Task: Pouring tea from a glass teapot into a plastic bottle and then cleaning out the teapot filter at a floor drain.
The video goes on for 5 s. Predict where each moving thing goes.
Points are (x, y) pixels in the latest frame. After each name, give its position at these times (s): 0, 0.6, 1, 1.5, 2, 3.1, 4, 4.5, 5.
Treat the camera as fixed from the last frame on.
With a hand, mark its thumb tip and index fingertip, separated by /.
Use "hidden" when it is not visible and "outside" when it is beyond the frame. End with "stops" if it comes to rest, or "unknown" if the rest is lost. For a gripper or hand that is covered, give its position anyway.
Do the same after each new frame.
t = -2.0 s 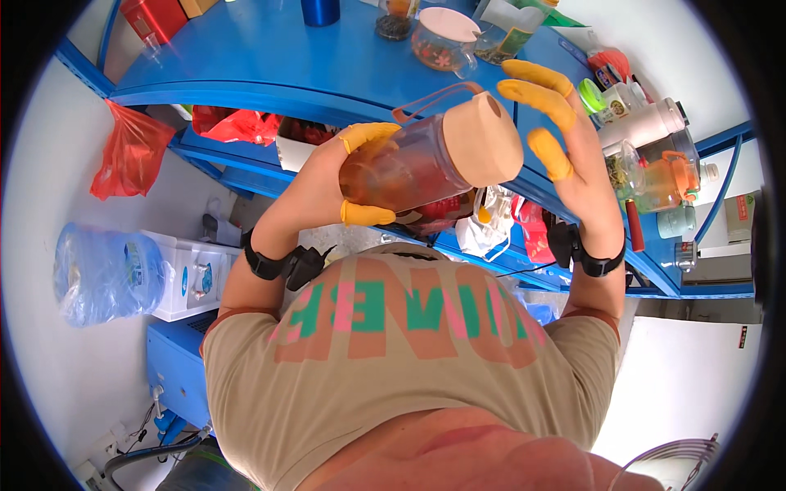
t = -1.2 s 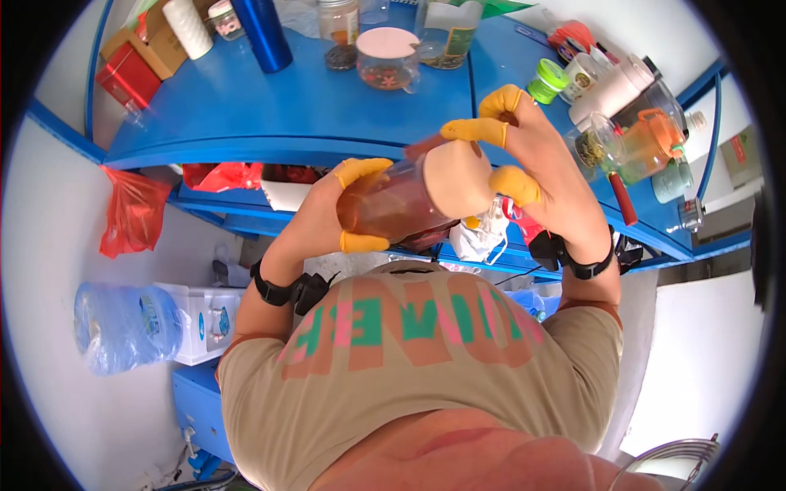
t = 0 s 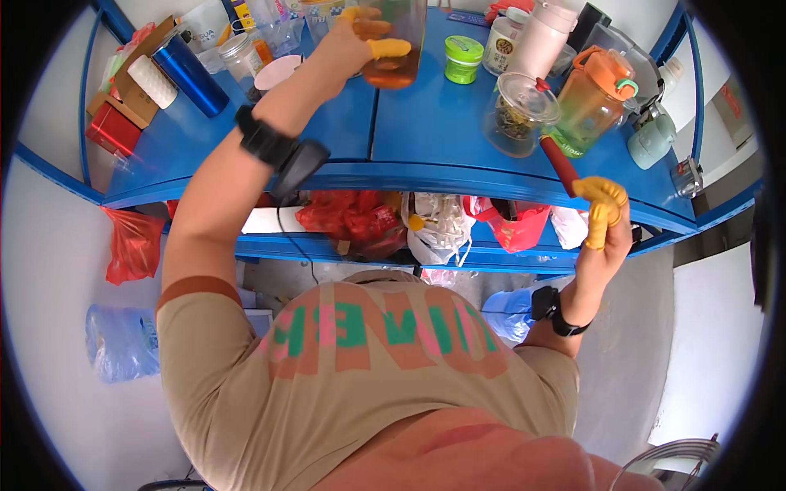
clear plastic tea bottle with beige cap: (395, 39) (411, 32) (418, 34) (418, 34) (418, 34) hidden hidden hidden hidden
glass teapot with red side handle: (519, 119) (519, 119) (524, 117) (498, 111) (259, 258) (262, 374) (243, 344) (245, 340) (250, 338)
glass teapot lid with red knob: (529, 97) (529, 97) (529, 97) (529, 97) (268, 240) (236, 352) (248, 348) (272, 338) (300, 325)
left hand: (399, 52)/(385, 17) (415, 30)/(390, 12) (508, 153)/(512, 138) (487, 137)/(488, 152) (247, 302)/(259, 297) (278, 383)/(282, 380) (254, 349)/(255, 347) (257, 348)/(258, 346) (261, 346)/(262, 344)
right hand: (594, 205)/(582, 191) (587, 225)/(586, 207) (545, 204)/(555, 176) (574, 176)/(572, 163) (270, 267)/(251, 246) (228, 350)/(227, 351) (236, 356)/(238, 349) (248, 346)/(246, 338) (285, 334)/(283, 331)

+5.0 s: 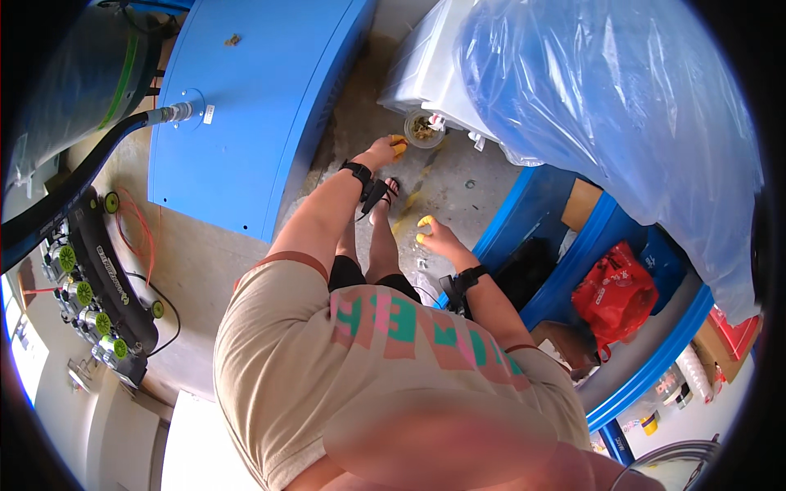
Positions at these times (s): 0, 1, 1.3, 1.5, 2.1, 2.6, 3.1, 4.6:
left hand: (407, 148)/(407, 144) (431, 153)/(426, 146) (426, 152)/(422, 145) (420, 151)/(418, 144) (413, 146)/(414, 140) (408, 139)/(409, 133) (408, 135)/(407, 124) (423, 153)/(419, 144)
right hand: (419, 237)/(422, 223) (423, 246)/(427, 233) (424, 247)/(426, 234) (424, 248)/(426, 235) (425, 251)/(428, 239) stops

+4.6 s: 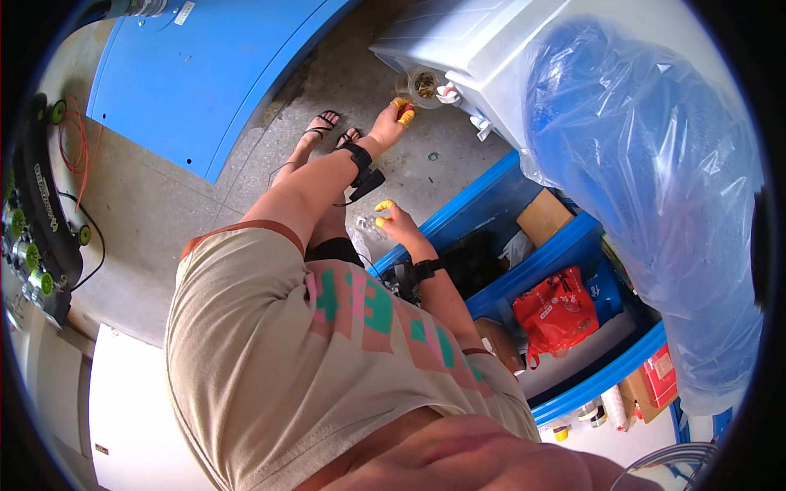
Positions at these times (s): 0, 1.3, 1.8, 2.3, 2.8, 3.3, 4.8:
glass teapot lid with red knob: (370, 227) (376, 231) (437, 158) (446, 192) (439, 218) (433, 218) (418, 222)
left hand: (409, 117)/(407, 107) (441, 116)/(436, 108) (440, 115)/(436, 106) (448, 114)/(442, 104) (450, 114)/(444, 102) (438, 117)/(432, 103) (410, 109)/(408, 101)
right hand: (378, 222)/(382, 211) (382, 223)/(388, 214) (438, 145)/(442, 136) (448, 179)/(450, 169) (441, 205)/(445, 196) (438, 209)/(439, 199) (418, 212)/(420, 203)

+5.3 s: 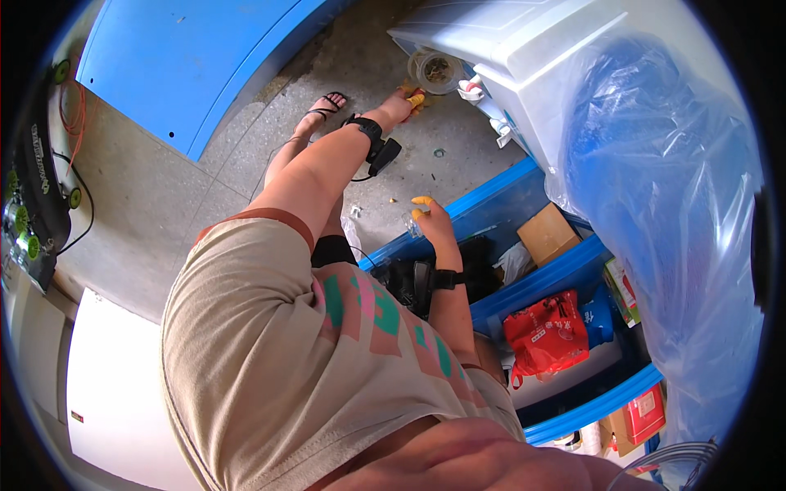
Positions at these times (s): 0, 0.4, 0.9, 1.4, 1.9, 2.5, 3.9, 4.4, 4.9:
glass teapot with red side handle: (435, 71) (435, 70) (435, 71) (433, 70) (432, 84) (450, 84) (447, 81) (444, 79) (441, 78)
glass teapot lid with red knob: (414, 225) (407, 228) (403, 227) (400, 223) (399, 222) (397, 222) (395, 220) (399, 217) (418, 179)
left hand: (423, 97)/(422, 95) (423, 99)/(421, 98) (424, 99)/(420, 96) (418, 95)/(410, 89) (408, 104)/(396, 94) (425, 103)/(414, 93) (425, 103)/(409, 92) unknown
right hand: (415, 213)/(419, 203) (406, 217)/(411, 206) (402, 218)/(406, 207) (401, 216)/(404, 205) (400, 215)/(403, 204) (398, 216)/(400, 205) (396, 213)/(397, 202) (399, 208)/(402, 196) (424, 171)/(429, 147)

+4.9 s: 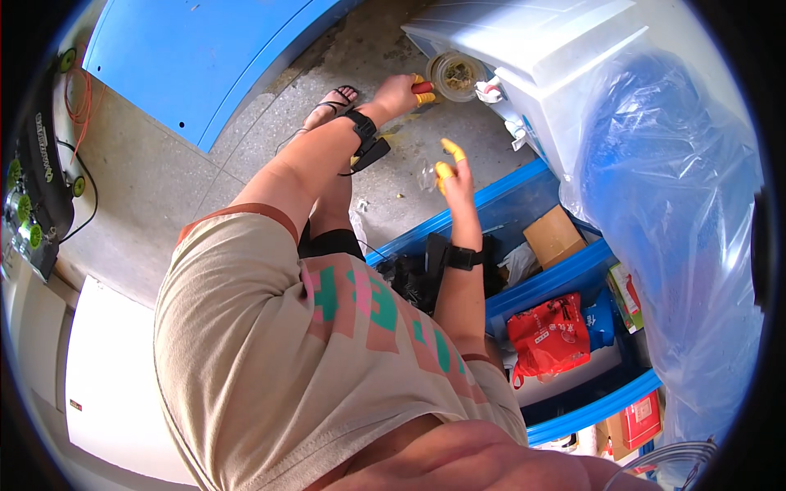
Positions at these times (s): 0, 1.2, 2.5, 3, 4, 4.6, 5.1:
glass teapot with red side handle: (456, 76) (456, 76) (462, 76) (461, 75) (458, 76) (417, 107) (455, 242)
glass teapot lid with red knob: (430, 177) (456, 124) (455, 127) (461, 117) (450, 144) (459, 184) (473, 298)
left hand: (436, 100)/(420, 87) (434, 100)/(420, 86) (441, 102)/(426, 91) (440, 103)/(425, 91) (437, 100)/(423, 87) (382, 128)/(369, 116) (405, 258)/(386, 227)
right hand: (436, 169)/(442, 145) (481, 119)/(478, 108) (478, 123)/(479, 104) (481, 112)/(488, 93) (469, 140)/(464, 118) (460, 187)/(472, 176) (458, 291)/(479, 289)

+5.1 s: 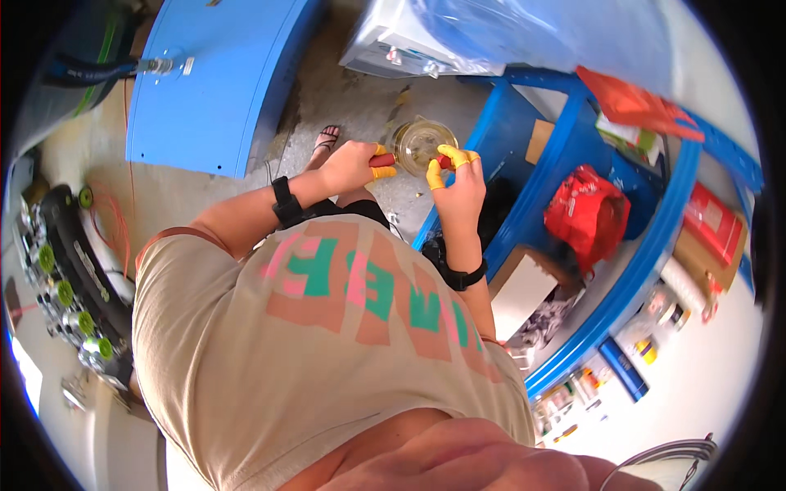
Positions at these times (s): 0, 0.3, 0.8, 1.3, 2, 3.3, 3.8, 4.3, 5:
glass teapot with red side handle: (424, 147) (449, 170) (451, 273) (492, 384) (520, 386) hidden hidden hidden (502, 382)
glass teapot lid with red knob: (430, 146) (472, 216) (461, 368) (461, 368) hidden hidden hidden hidden hidden
left hand: (395, 173)/(375, 163) (423, 215)/(409, 196) (426, 369)/(422, 347) (475, 459)/(467, 449) (508, 429)/(504, 424) (484, 449)/(489, 450) (443, 470)/(446, 470) (382, 393)/(388, 387) (398, 321)/(404, 314)
right hand: (436, 166)/(446, 153) (469, 231)/(491, 221) (433, 378)/(447, 381) (362, 394)/(373, 401) (348, 388)/(357, 396) (369, 419)/(377, 419) (367, 424)/(373, 423) (361, 394)/(368, 392) (463, 338)/(469, 340)

